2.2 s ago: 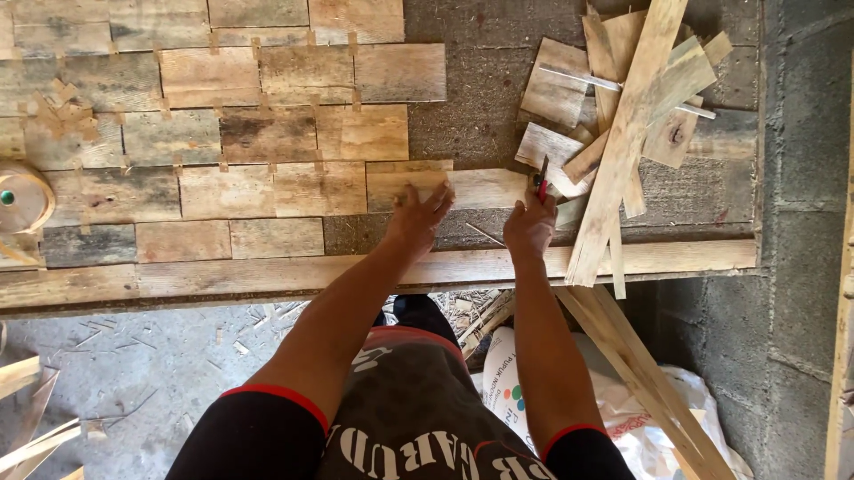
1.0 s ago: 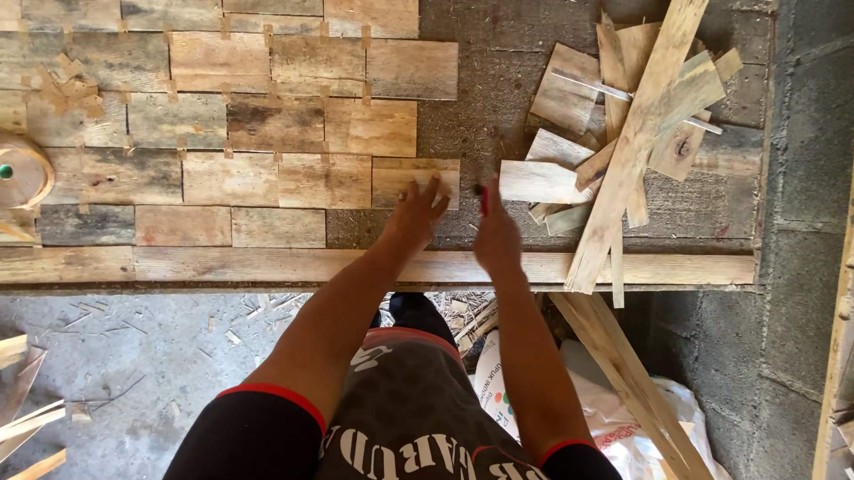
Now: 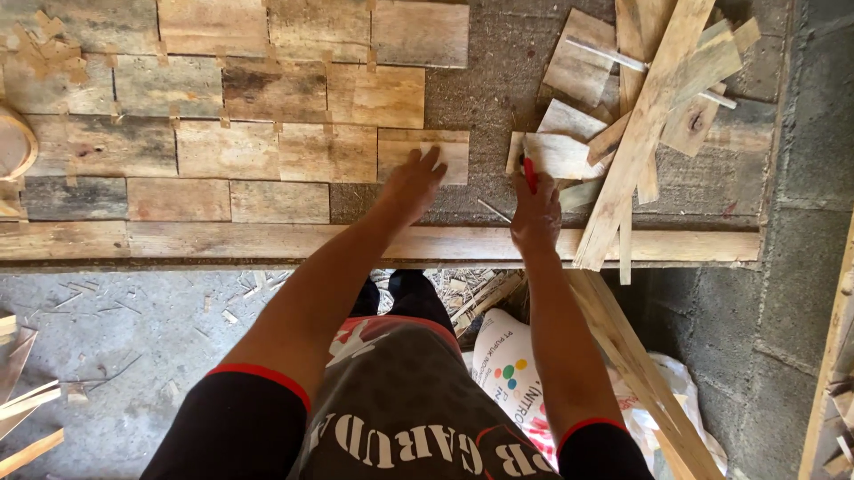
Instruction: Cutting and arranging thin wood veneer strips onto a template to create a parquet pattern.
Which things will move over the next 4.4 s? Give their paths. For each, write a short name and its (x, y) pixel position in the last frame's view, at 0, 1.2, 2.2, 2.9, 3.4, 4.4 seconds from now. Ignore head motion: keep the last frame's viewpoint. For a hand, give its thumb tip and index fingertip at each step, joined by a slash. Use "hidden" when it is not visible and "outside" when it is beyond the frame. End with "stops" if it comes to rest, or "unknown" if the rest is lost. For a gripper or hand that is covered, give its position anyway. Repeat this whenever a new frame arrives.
red utility knife: (528, 171) hidden (488, 201) stops
rectangular veneer piece: (422, 161) (433, 163) (387, 203) (390, 202) stops
left hand: (419, 191)/(444, 166) (362, 261)/(365, 235) (317, 242)/(321, 224) (316, 243)/(321, 225) (315, 242)/(320, 225) (294, 227)/(256, 196)
right hand: (523, 197)/(516, 172) (449, 192)/(438, 149) (394, 226)/(385, 194) (412, 215)/(421, 193) (419, 211)/(422, 203) (371, 252)/(388, 213)

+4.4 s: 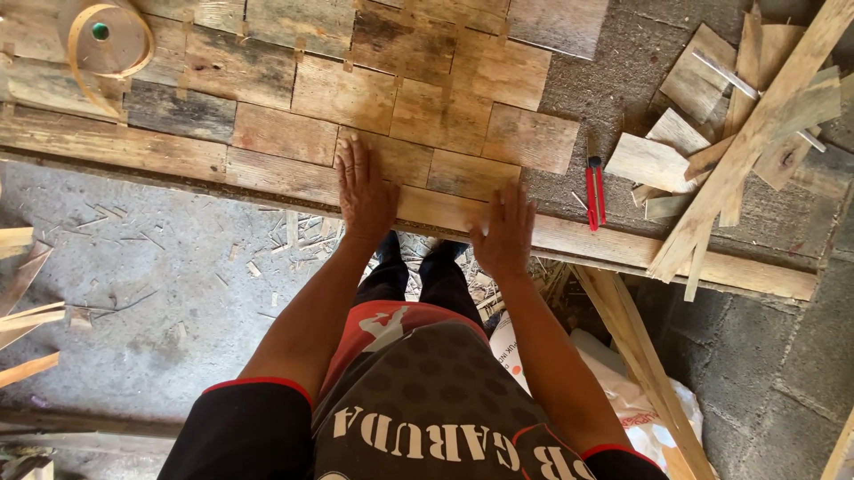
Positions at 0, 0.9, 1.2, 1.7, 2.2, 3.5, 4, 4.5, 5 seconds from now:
left hand: (398, 182)/(370, 143) (400, 178)/(368, 141) (399, 176)/(366, 141) (398, 176)/(366, 139) (421, 206)/(424, 173) (374, 243)/(362, 206) (261, 168)/(226, 149) outside outside
right hand: (471, 220)/(499, 185) (459, 220)/(491, 183) (460, 218)/(490, 183) (460, 218)/(496, 182) (460, 220)/(506, 183) (491, 267)/(505, 238) (489, 237)/(494, 215) (449, 220)/(462, 199) (448, 242)/(464, 224)

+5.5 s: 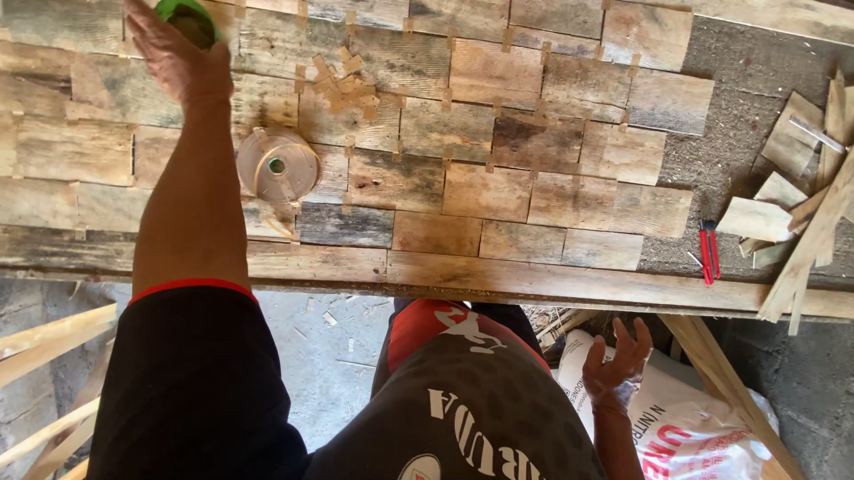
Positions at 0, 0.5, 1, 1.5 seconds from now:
green plastic cup: (187, 24) (335, 152) (366, 191) (365, 193)
left hand: (219, 49)/outside (356, 157)/(297, 103) (377, 208)/(339, 149) (370, 259)/(314, 223)
right hand: (601, 338)/(618, 322) (559, 284)/(573, 266) (496, 258)/(500, 235) (402, 144)/(400, 133)

